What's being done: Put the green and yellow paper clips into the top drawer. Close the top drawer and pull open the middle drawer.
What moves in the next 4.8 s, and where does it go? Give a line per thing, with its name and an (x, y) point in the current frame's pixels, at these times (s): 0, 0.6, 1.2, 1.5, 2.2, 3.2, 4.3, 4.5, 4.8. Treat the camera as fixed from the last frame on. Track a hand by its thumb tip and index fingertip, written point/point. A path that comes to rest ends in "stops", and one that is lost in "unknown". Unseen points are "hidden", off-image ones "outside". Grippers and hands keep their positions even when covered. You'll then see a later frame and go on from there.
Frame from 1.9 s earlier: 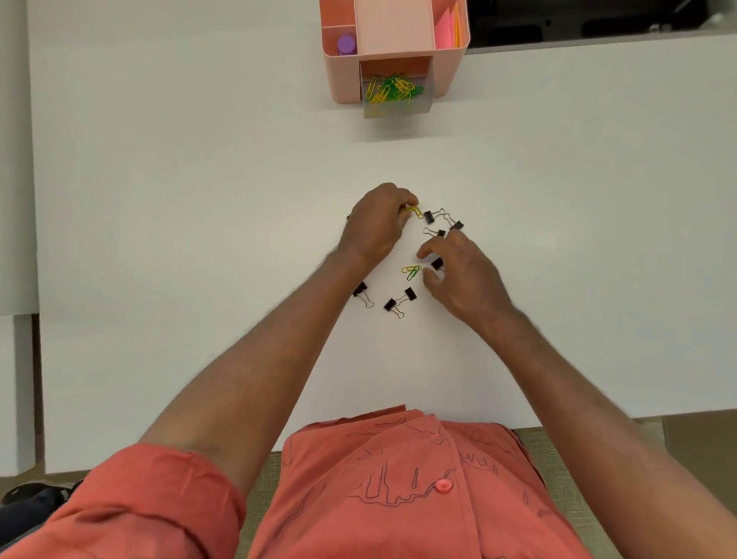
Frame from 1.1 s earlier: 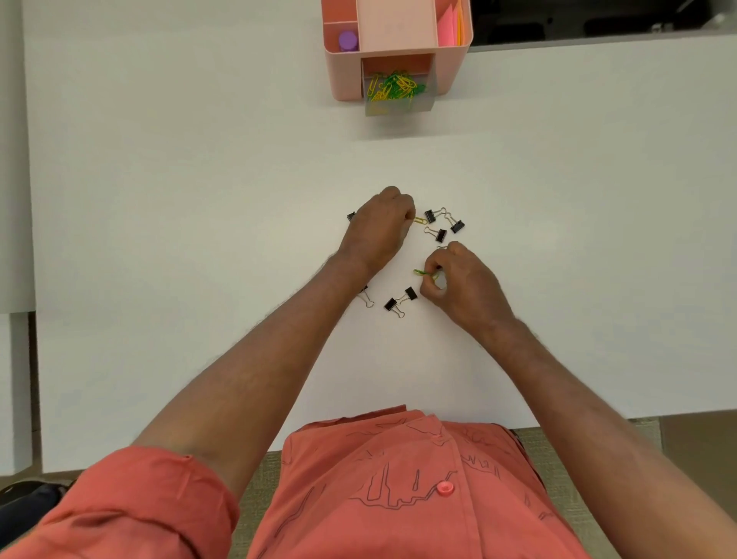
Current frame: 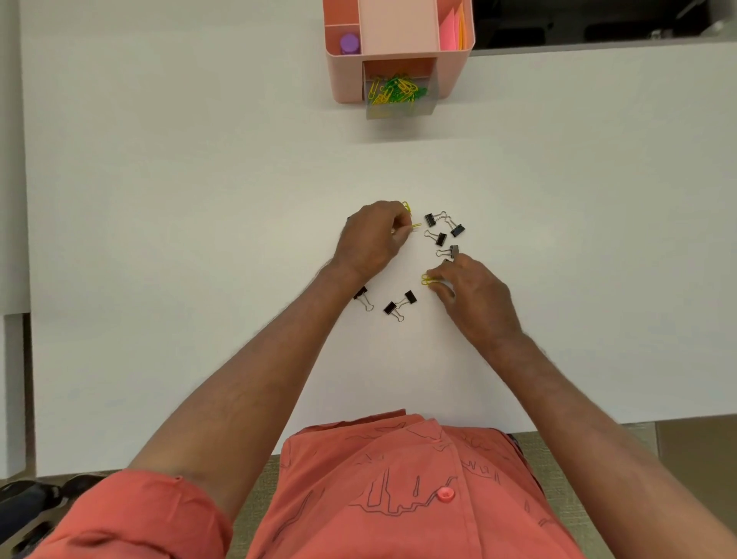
clear top drawer: (401, 96) (401, 96) (401, 96) (401, 96) (401, 96) (401, 96) (389, 70) (398, 68) (398, 68)
yellow paper clips: (428, 279) (450, 204) hidden hidden hidden hidden hidden hidden hidden
yellow paper clip: (415, 226) (399, 226) (374, 131) hidden hidden hidden hidden hidden hidden
left hand: (401, 227)/(404, 231) (390, 234)/(390, 236) (364, 140)/(365, 142) (385, 82)/(388, 83) (368, 225)/(360, 205) (371, 221)/(362, 201) (341, 44)/(335, 60) (346, 90)/(336, 97) (353, 214)/(351, 198)
right hand: (434, 284)/(433, 275) (454, 199)/(446, 199) (417, 69)/(402, 66) (448, 102)/(437, 96) (407, 207)/(408, 207) (461, 102)/(456, 87) (419, 65)/(398, 80) (436, 149)/(426, 143) (456, 234)/(436, 206)

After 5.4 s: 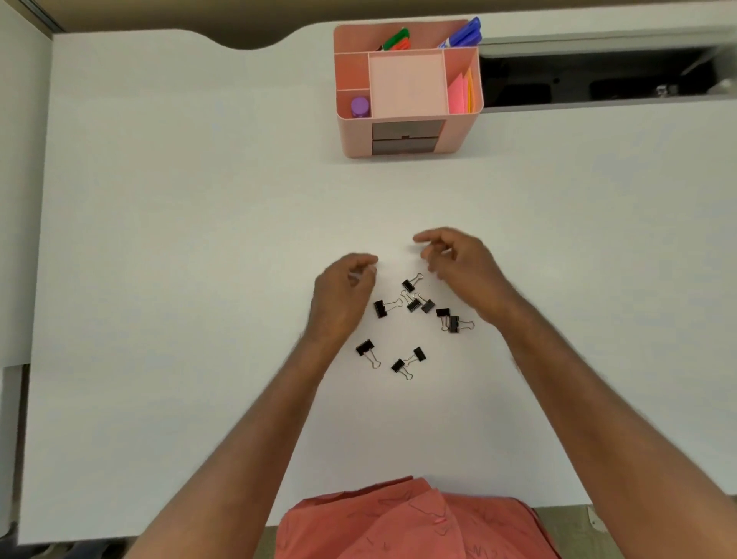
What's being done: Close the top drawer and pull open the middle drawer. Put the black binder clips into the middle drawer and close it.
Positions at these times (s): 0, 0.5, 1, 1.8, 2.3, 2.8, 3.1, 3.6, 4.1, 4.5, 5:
clear middle drawer: (405, 145) (396, 141) (404, 168) stops
black binder clip: (381, 308) (381, 308) (381, 308) (381, 308) (380, 319) (386, 320) (386, 318) (387, 315) (370, 301) (379, 158) (389, 175)
black binder clip: (366, 349) (366, 349) (366, 349) (366, 349) (372, 334) (388, 327) (389, 324) (389, 321) (376, 303) (386, 158) (391, 169)
black binder clip: (409, 285) (409, 285) (409, 285) (409, 285) (409, 285) (409, 285) (409, 285) (409, 285) (409, 285) (409, 285) (434, 267)
black binder clip: (443, 313) (443, 313) (443, 313) (443, 313) (440, 314) (447, 318) (445, 289) (410, 156) (393, 159) stops
black binder clip: (455, 324) (455, 324) (455, 324) (455, 324) (445, 325) (450, 323) (451, 293) (418, 156) (409, 173) stops
left hand: (373, 268)/(379, 260) (365, 114)/(348, 130) (362, 111)/(347, 128) (380, 348)/(370, 296) (376, 335)/(376, 308) (385, 341)/(388, 311) (379, 332)/(382, 318) (379, 325)/(385, 306) (370, 304)/(381, 298) (389, 163)/(402, 152) (395, 176)/(404, 164)
right hand: (430, 249)/(416, 238) (410, 177)/(411, 137) (413, 211)/(409, 178) (446, 351)/(446, 296) (439, 336)/(437, 312) (442, 328)/(442, 318) (438, 293)/(441, 283) (418, 158)/(403, 152) (443, 199)/(430, 190) (410, 316)/(405, 273) (421, 300)/(414, 292)

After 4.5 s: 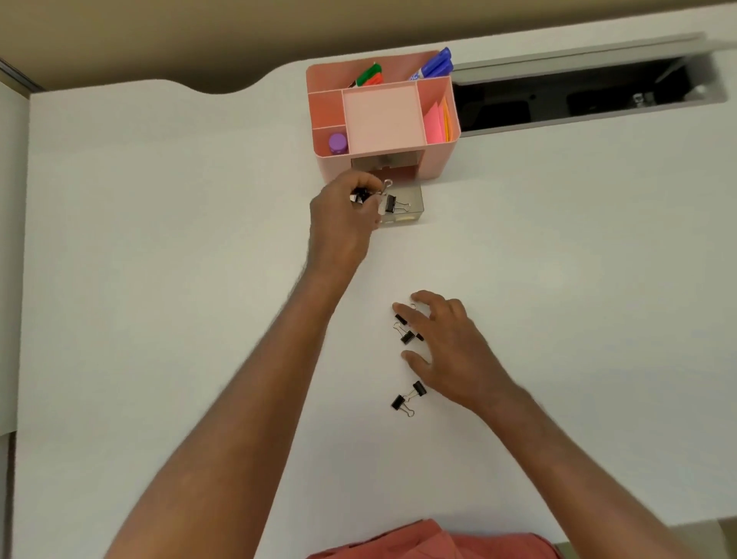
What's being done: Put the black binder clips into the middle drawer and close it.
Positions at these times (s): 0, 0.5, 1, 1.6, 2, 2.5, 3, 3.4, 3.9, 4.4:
black binder clip: (362, 194) (373, 209) (362, 207) (362, 207) (362, 207) hidden hidden hidden hidden hidden
black binder clip: (368, 194) (374, 203) (378, 212) (378, 212) (378, 212) hidden hidden hidden hidden hidden
black binder clip: (398, 403) (398, 403) (398, 403) (410, 397) (373, 348) (366, 205) (364, 200) hidden hidden hidden
black binder clip: (419, 388) (419, 388) (419, 388) (412, 389) (386, 351) (373, 204) (373, 200) hidden hidden hidden
black binder clip: (401, 318) (416, 324) (436, 318) (437, 263) (395, 188) hidden hidden hidden hidden hidden
black binder clip: (419, 337) (424, 329) (442, 324) (443, 266) (401, 191) hidden hidden hidden hidden hidden
black binder clip: (408, 337) (408, 337) (408, 337) (408, 337) (408, 337) (408, 337) (410, 317) (407, 205) hidden hidden
left hand: (372, 199)/(383, 188) (379, 210)/(387, 199) (411, 415)/(416, 372) (410, 396)/(414, 389) (389, 351)/(386, 348) (375, 211)/(374, 200) (370, 198)/(379, 188) (326, 172)/(323, 176) (328, 145)/(315, 146) (330, 140)/(317, 132)
right hand: (406, 350)/(398, 306) (417, 332)/(408, 324) (432, 327)/(420, 320) (432, 267)/(421, 254) (401, 195)/(383, 185) (422, 275)/(412, 267) (417, 318)/(404, 312) (406, 212)/(396, 202) (412, 232)/(415, 224) (441, 178)/(399, 196)

